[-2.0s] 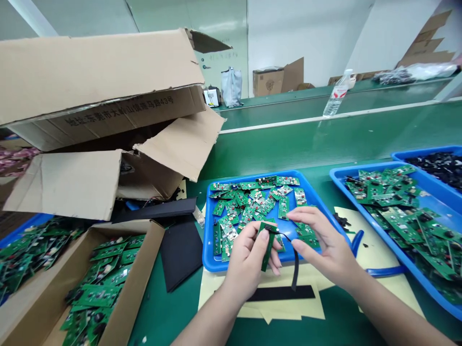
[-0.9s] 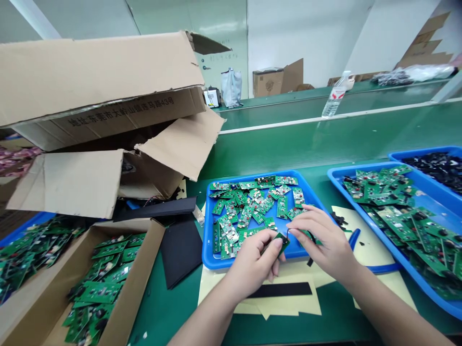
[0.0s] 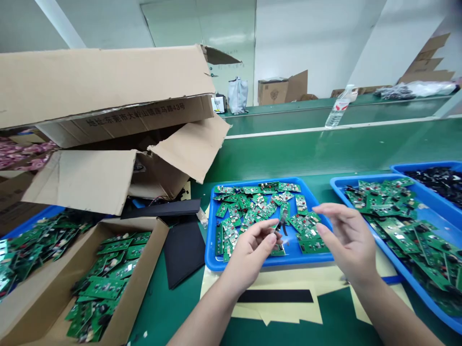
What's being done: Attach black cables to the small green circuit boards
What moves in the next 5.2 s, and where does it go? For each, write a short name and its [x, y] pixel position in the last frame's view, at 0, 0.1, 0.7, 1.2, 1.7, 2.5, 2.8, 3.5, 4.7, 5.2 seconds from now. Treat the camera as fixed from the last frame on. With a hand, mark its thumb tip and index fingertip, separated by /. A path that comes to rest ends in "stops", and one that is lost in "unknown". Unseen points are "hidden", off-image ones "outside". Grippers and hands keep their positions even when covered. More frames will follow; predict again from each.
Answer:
small green circuit board: [276, 240] [278, 240] [278, 245] [265, 231] [281, 241] [287, 251] [284, 249] [286, 248] [278, 238] [284, 245]
thin black strip: [283, 221] [285, 211] [294, 227] [294, 271] [302, 264] [320, 273] [292, 240] [310, 278] [284, 232] [295, 232]
left hand: [278, 235]/[280, 223] [283, 241]/[283, 226] [290, 252]/[289, 238] [272, 234]/[271, 221] [281, 245]/[285, 232] [298, 263]/[297, 242] [289, 248]/[286, 235] [293, 252]/[292, 236] [285, 247]/[284, 230] [291, 254]/[294, 235]
right hand: [317, 226]/[320, 213] [305, 236]/[302, 233] [298, 245]/[294, 249] [326, 272]/[303, 270] [298, 255]/[300, 269] [293, 246]/[296, 253] [292, 245]/[289, 220] [293, 244]/[297, 257] [319, 222]/[327, 204] [297, 239]/[296, 247]

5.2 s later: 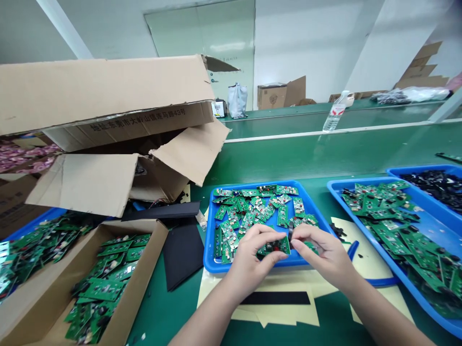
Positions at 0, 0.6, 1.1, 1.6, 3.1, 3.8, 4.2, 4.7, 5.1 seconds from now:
small green circuit board: [280, 246] [280, 246] [276, 249] [284, 250] [273, 244] [273, 243] [273, 242] [264, 232] [274, 240]
thin black strip: [291, 234] [295, 235] [295, 237] [291, 240] [303, 236] [301, 235] [300, 235] [284, 252] [298, 273]
left hand: [287, 255]/[290, 236] [287, 255]/[290, 238] [284, 249]/[288, 247] [295, 270]/[288, 247] [279, 248]/[283, 235] [281, 248]/[283, 235] [278, 245]/[281, 234] [269, 237]/[267, 224] [277, 245]/[280, 233]
right hand: [293, 241]/[292, 249] [297, 244]/[294, 253] [296, 246]/[292, 250] [294, 242]/[294, 250] [291, 248]/[284, 242] [296, 246]/[287, 246] [293, 245]/[285, 245] [296, 242]/[286, 241] [286, 252]/[293, 265]

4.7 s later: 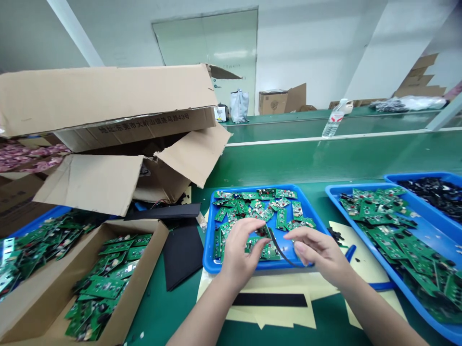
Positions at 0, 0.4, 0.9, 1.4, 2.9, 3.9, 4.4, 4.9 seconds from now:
small green circuit board: [263, 233] [272, 241] [276, 247] [280, 253] [268, 246] [281, 253] hidden hidden
thin black strip: [282, 253] [295, 274] [308, 271] [302, 276] [305, 274] [278, 210] [317, 181] [430, 200]
left hand: [267, 238]/[266, 225] [275, 246]/[278, 234] [284, 258]/[284, 235] [287, 262]/[290, 241] [263, 234]/[272, 225] [269, 239]/[272, 237] [266, 238]/[265, 222] [257, 243]/[259, 235]
right hand: [293, 244]/[284, 243] [283, 253]/[291, 266] [283, 254]/[293, 269] [285, 251]/[296, 267] [289, 245]/[296, 260] [283, 250]/[280, 217] [312, 210]/[320, 189] [371, 207]/[425, 196]

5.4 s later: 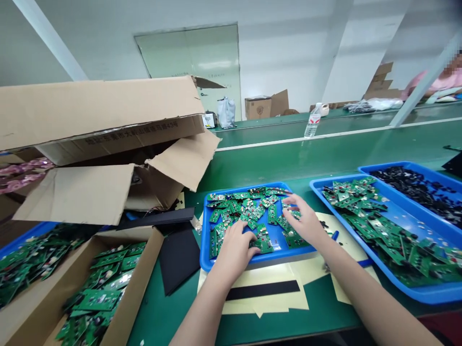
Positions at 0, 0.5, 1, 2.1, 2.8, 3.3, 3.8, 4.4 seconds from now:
thin black strip: [283, 192] [274, 202] [262, 210] [272, 209] [270, 231] [266, 233] [266, 235] [270, 240]
left hand: [257, 252]/[258, 244] [248, 221]/[246, 226] [255, 228]/[251, 229] [250, 219]/[255, 225] [268, 232]/[262, 231] [264, 232]/[260, 231] [264, 236]/[261, 234] [273, 232]/[268, 235]
right hand: [284, 209]/[283, 198] [272, 226]/[271, 204] [270, 229]/[265, 214] [277, 218]/[274, 216] [276, 230]/[271, 238] [275, 231]/[265, 230] [275, 231]/[267, 230] [272, 227]/[271, 232]

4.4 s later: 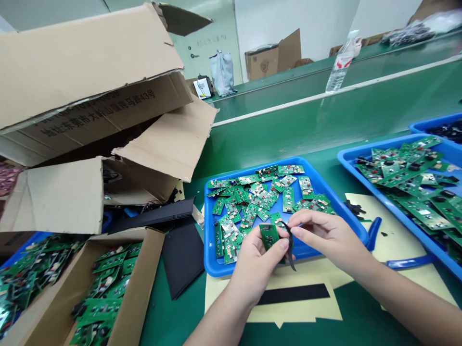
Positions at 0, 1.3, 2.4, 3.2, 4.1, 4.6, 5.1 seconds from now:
thin black strip: [289, 246] [281, 232] [281, 229] [298, 238] [289, 231] [289, 217] [301, 226]
small green circuit board: [270, 239] [284, 256] [281, 251] [293, 260] [284, 250] [295, 263] [291, 251]
left hand: [294, 239]/[286, 238] [292, 235]/[297, 226] [283, 228]/[292, 247] [294, 236]/[306, 264] [293, 239]/[290, 221] [303, 249]/[294, 233] [304, 255]/[292, 232]
right hand: [291, 229]/[289, 232] [292, 232]/[288, 237] [295, 234]/[285, 230] [302, 231]/[292, 236] [295, 236]/[293, 234] [298, 238]/[293, 239] [303, 237]/[302, 247]

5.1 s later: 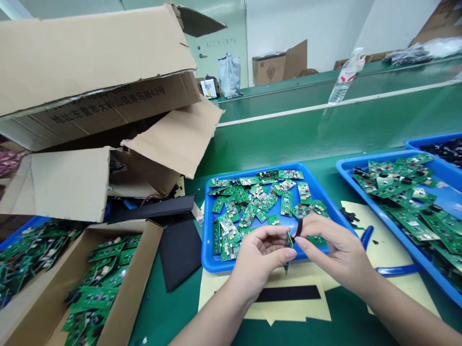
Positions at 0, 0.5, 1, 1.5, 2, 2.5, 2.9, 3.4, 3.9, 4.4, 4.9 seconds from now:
thin black strip: [299, 227] [279, 233] [297, 252] [301, 259] [310, 264] [307, 265] [292, 241] [295, 242] [304, 241] [301, 231] [300, 243]
small green circuit board: [287, 250] [267, 227] [276, 235] [287, 246] [282, 240] [291, 252] [288, 247] [290, 248] [302, 255] [298, 271] [294, 261]
left hand: [301, 254]/[289, 233] [271, 232]/[266, 216] [281, 241]/[284, 225] [299, 263]/[294, 235] [286, 245]/[291, 233] [305, 272]/[299, 242] [295, 261]/[293, 232] [296, 262]/[296, 232] [311, 274]/[301, 236] [296, 256]/[299, 236] [306, 280]/[292, 245]
right hand: [300, 238]/[299, 247] [304, 242]/[289, 239] [296, 252]/[303, 263] [291, 247]/[297, 257] [310, 265]/[314, 271] [291, 256]/[303, 262] [300, 231]/[299, 211] [302, 231]/[295, 234] [307, 234]/[298, 232] [308, 234]/[299, 223] [305, 230]/[294, 215]

